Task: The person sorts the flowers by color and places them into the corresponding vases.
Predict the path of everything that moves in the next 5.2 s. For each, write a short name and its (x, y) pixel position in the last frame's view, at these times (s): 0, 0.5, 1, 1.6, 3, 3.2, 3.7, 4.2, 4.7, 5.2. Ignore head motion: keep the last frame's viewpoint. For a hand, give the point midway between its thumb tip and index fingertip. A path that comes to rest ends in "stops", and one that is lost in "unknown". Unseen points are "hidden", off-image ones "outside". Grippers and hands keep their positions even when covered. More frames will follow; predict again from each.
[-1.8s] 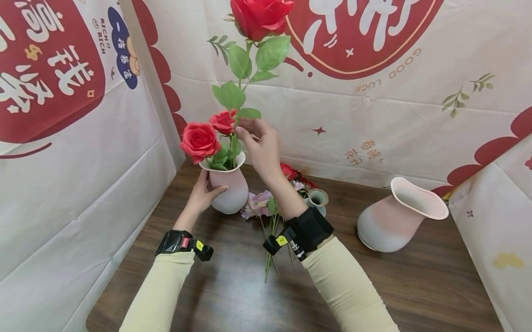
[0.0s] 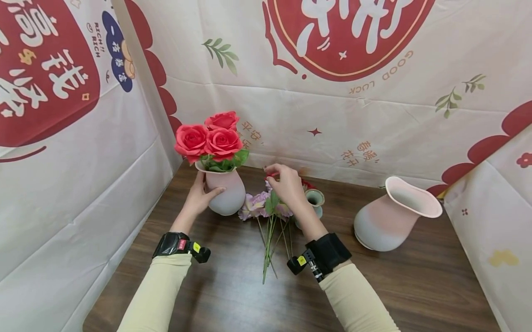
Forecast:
red rose: (272, 198) (272, 198) (272, 198) (272, 198) (277, 189) (277, 189) (277, 186) (282, 172) (286, 154) (293, 131)
right hand: (274, 174) (276, 183) (279, 197) (281, 214) (279, 232) (278, 234) (279, 231) (278, 220) (279, 207) (278, 189)

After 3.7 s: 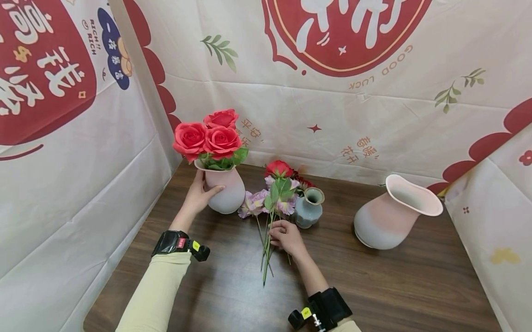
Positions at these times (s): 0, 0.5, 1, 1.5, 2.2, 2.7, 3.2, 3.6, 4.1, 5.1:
red rose: (278, 184) (282, 170) (286, 152) (293, 128) (302, 91) (305, 79) (308, 79) (288, 77) (283, 77) (239, 130)
right hand: (279, 229) (279, 218) (280, 205) (278, 187) (271, 156) (263, 140) (261, 132) (253, 134) (249, 136) (250, 158)

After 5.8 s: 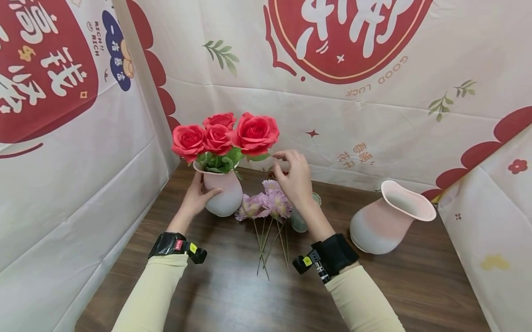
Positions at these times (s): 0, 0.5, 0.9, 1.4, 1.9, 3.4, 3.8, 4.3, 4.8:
red rose: (252, 140) (244, 143) (224, 143) (229, 144) stops
right hand: (280, 160) (248, 156) (241, 154) (248, 169) (281, 172) (316, 208) stops

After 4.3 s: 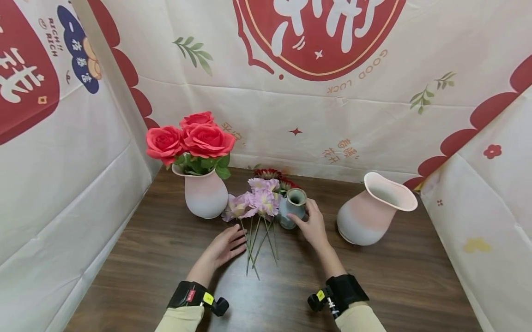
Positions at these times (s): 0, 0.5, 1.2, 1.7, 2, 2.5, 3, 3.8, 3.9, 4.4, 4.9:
pale purple iris: (238, 207) (237, 212) (241, 204) (260, 188) (274, 183) (299, 169) (303, 199) (309, 200) stops
pale purple iris: (264, 203) (264, 203) (264, 203) (264, 203) (264, 203) (264, 203) (264, 203) (264, 203) (264, 203) (257, 221) (256, 219)
left hand: (246, 227) (254, 237) (258, 229) (271, 212) (279, 199) (298, 180) (294, 195) (275, 211) (276, 216) (275, 236) (270, 233)

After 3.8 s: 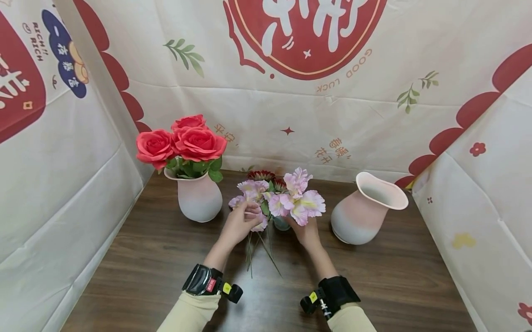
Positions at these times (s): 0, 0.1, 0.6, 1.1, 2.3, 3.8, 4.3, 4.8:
pale purple iris: (258, 221) (258, 221) (250, 220) (248, 221) (241, 206) hidden (279, 183) (279, 176)
left hand: (269, 213) (270, 218) (270, 237) (265, 235) (260, 229) unknown

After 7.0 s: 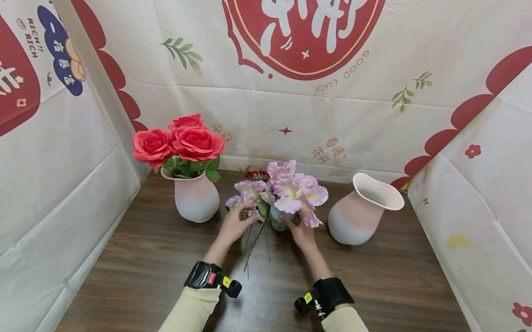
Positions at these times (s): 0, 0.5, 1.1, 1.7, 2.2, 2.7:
left hand: (265, 211) (255, 218) (249, 223) (251, 226) (253, 218) (258, 212)

